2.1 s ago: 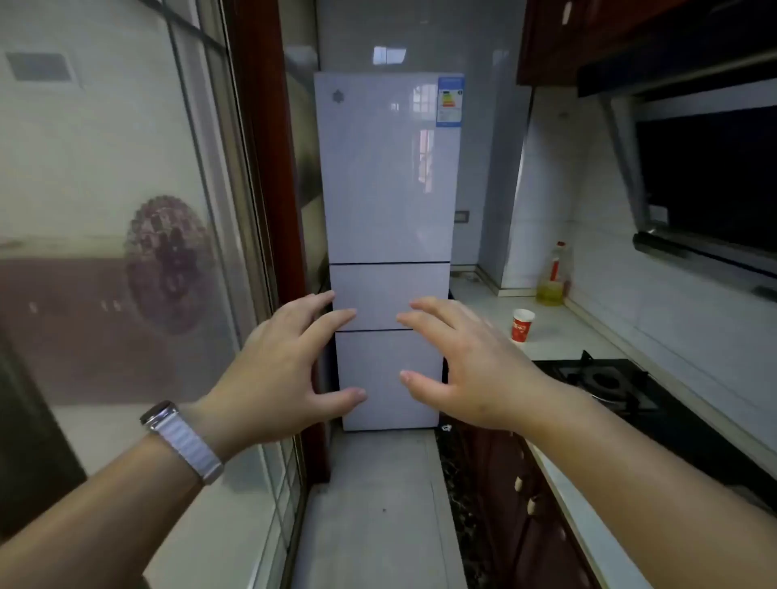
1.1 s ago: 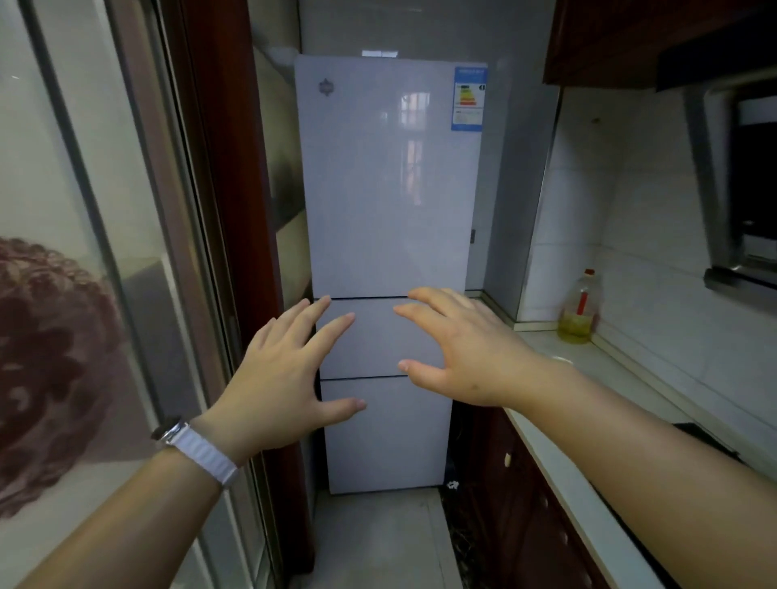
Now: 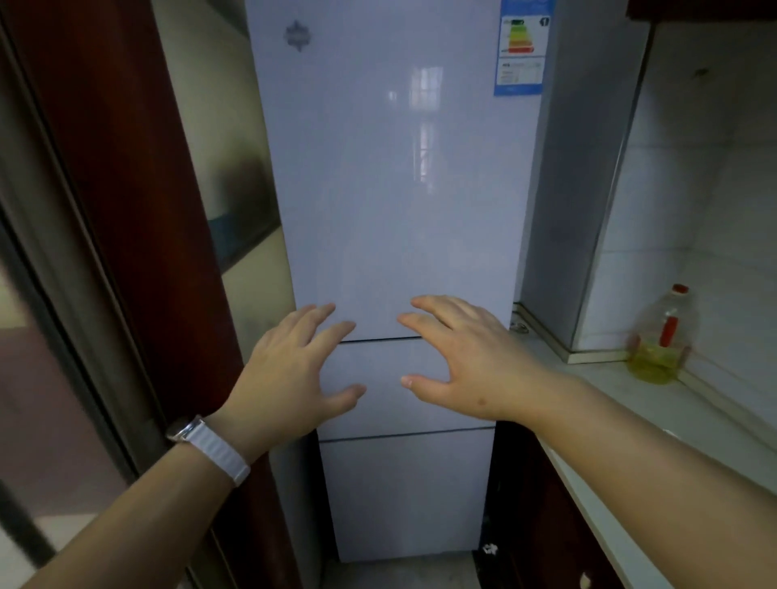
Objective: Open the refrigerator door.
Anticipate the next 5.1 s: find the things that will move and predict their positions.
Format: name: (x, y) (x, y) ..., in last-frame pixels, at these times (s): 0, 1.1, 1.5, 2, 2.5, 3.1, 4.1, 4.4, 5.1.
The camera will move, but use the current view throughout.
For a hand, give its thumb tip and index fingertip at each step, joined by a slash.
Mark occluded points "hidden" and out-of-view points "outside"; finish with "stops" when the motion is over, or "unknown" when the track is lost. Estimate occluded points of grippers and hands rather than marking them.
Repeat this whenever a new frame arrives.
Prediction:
white upper refrigerator door: (401, 152) (401, 152) (401, 152) (393, 178) (399, 180) (408, 184) (474, 220) (519, 229) (620, 193)
left hand: (364, 388)/(349, 325) (333, 275)/(307, 269) (323, 257)/(279, 254) (322, 253)/(294, 257) (323, 267)/(288, 266) (336, 306)/(291, 271) (472, 393)/(452, 313) (548, 416)/(537, 333) (716, 401)/(742, 335)
right hand: (401, 378)/(398, 311) (358, 276)/(354, 245) (336, 278)/(331, 248) (324, 280)/(318, 246) (329, 288)/(320, 257) (362, 325)/(347, 289) (506, 391)/(495, 332) (576, 441)/(568, 369) outside

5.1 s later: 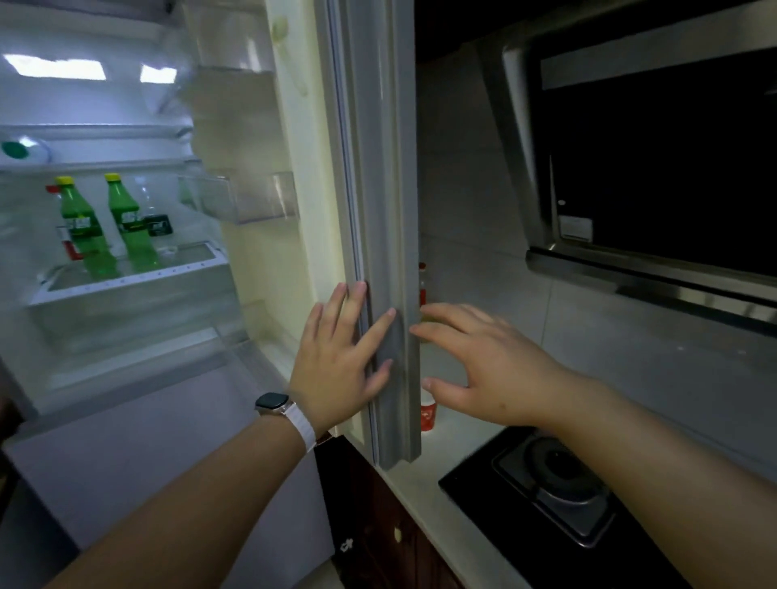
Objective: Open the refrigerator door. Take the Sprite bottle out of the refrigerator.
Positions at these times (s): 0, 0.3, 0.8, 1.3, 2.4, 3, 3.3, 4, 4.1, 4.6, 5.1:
white upper refrigerator door: (303, 200) (309, 196) (319, 188) (330, 190) (281, 216) stops
left hand: (386, 360)/(386, 305) (417, 338)/(417, 282) (446, 309)/(444, 260) (449, 302)/(451, 255) (322, 353)/(310, 316) (124, 382)/(111, 339) (72, 378)/(63, 338) (81, 331)/(72, 300) (88, 316)/(78, 288) (101, 274)/(86, 254) (134, 245)/(121, 239)
right hand: (420, 379)/(408, 321) (464, 362)/(447, 311) (482, 343)/(468, 300) (477, 326)/(469, 289) (380, 354)/(358, 316) (203, 355)/(190, 319) (139, 363)/(127, 323) (123, 307)/(112, 277) (125, 295)/(114, 266) (120, 275)/(107, 249) (125, 262)/(115, 238)

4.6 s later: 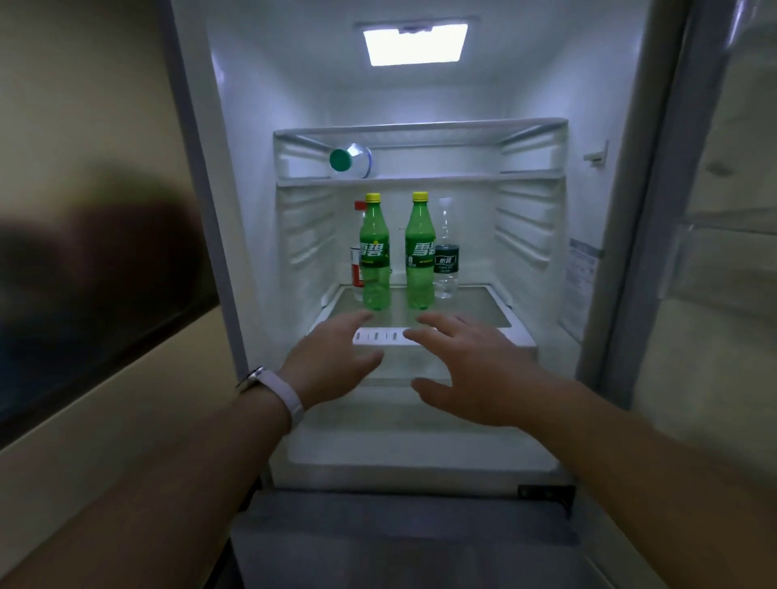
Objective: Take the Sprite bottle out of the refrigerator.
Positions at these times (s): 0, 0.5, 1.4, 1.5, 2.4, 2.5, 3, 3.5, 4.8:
green Sprite bottle with yellow cap: (420, 251) (420, 251) (422, 248) (424, 250) (408, 266) (404, 270) (349, 320) (281, 393) hidden
left hand: (382, 350)/(372, 311) (423, 294)/(409, 280) (433, 278)/(411, 266) (436, 281)/(414, 270) (422, 308)/(410, 290) (419, 313)/(405, 293) (371, 374)/(352, 344) (305, 483)/(283, 434) unknown
right hand: (410, 380)/(402, 322) (414, 336)/(410, 292) (436, 336)/(440, 305) (435, 337)/(438, 304) (427, 366)/(427, 317) (427, 381)/(425, 325) (407, 473)/(396, 387) outside/(350, 486) unknown

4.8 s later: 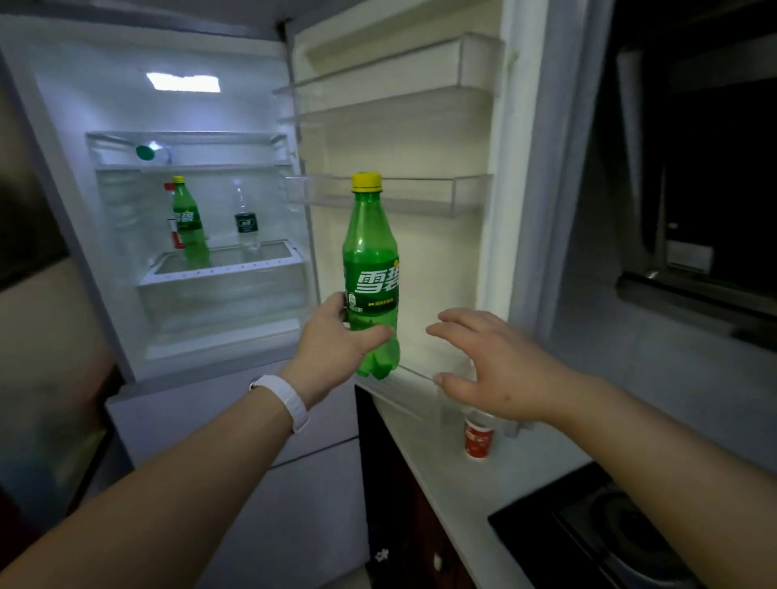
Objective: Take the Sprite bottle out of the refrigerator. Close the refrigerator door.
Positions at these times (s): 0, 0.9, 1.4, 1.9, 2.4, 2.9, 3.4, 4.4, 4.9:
white upper refrigerator door: (425, 200) (425, 200) (426, 205) (412, 213) (344, 228) (245, 234) (198, 227) (180, 218) (186, 220)
green Sprite bottle with yellow cap: (371, 277) (510, 285) (505, 291) (449, 300) (324, 324) (124, 334) outside outside (37, 299)
left hand: (394, 333)/(375, 302) (533, 346)/(508, 311) (532, 348)/(503, 313) (477, 365)/(457, 326) (358, 390)/(333, 353) (168, 403)/(144, 364) (22, 416)/outside (41, 362)/(13, 335) (72, 334)/(49, 317)
right hand: (433, 373)/(425, 320) (565, 358)/(566, 295) (537, 374)/(547, 303) (524, 405)/(511, 341) (433, 424)/(415, 356) (274, 445)/(247, 388) (142, 433)/(119, 380) (111, 369)/(88, 320) (154, 330)/(130, 296)

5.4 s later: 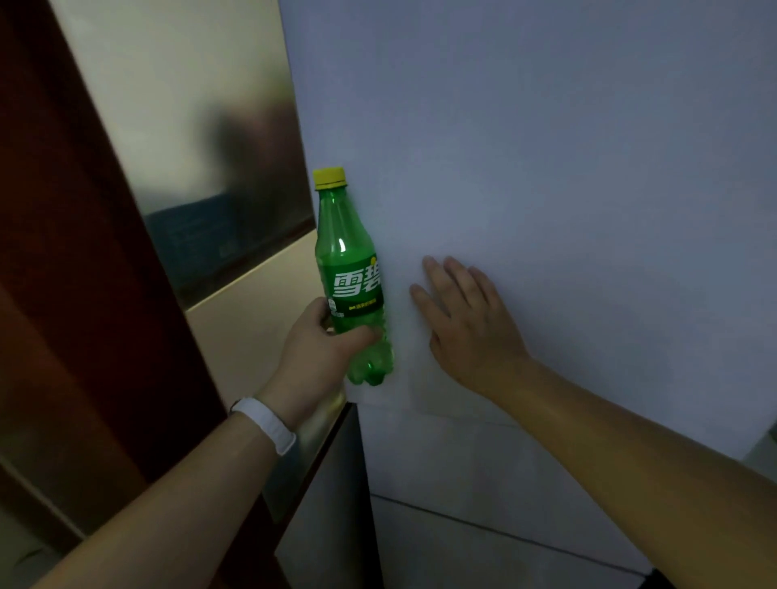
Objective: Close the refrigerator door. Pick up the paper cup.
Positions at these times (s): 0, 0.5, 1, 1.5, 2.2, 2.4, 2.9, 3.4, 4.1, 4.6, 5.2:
white upper refrigerator door: (546, 182) (547, 176) (607, 159) (607, 159) (607, 159) (607, 159) (607, 159) hidden hidden hidden hidden
green Sprite bottle with yellow cap: (352, 279) (350, 280) (364, 325) (601, 466) outside outside outside outside outside outside hidden
left hand: (376, 333)/(360, 300) (374, 333)/(356, 301) (391, 404)/(373, 359) outside/(580, 515) outside outside outside outside outside outside unknown
right hand: (448, 326)/(426, 285) (456, 333)/(438, 293) (485, 396)/(483, 325) outside outside outside outside outside outside unknown

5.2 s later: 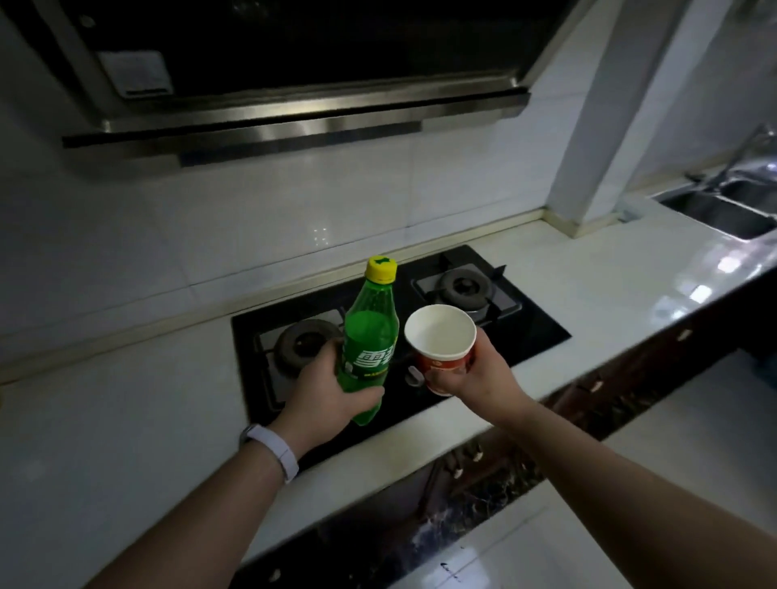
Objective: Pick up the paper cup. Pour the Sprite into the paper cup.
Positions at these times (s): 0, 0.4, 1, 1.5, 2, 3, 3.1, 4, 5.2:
green Sprite bottle with yellow cap: (369, 342) (543, 340) (671, 330) (668, 274) (705, 265) outside (771, 236) (660, 203) (646, 228)
red and white paper cup: (442, 346) (614, 362) (767, 386) (773, 309) outside outside outside (740, 210) (661, 233)
left hand: (381, 392)/(363, 350) (554, 390)/(538, 345) (682, 379)/(666, 339) (676, 307)/(666, 281) (708, 293)/(701, 272) outside outside/(766, 245) (684, 218)/(658, 211) (668, 236)/(644, 232)
right hand: (430, 380)/(449, 326) (599, 391)/(630, 345) (744, 410)/outside (743, 323)/outside outside outside outside (741, 217)/(744, 200) (678, 237)/(663, 221)

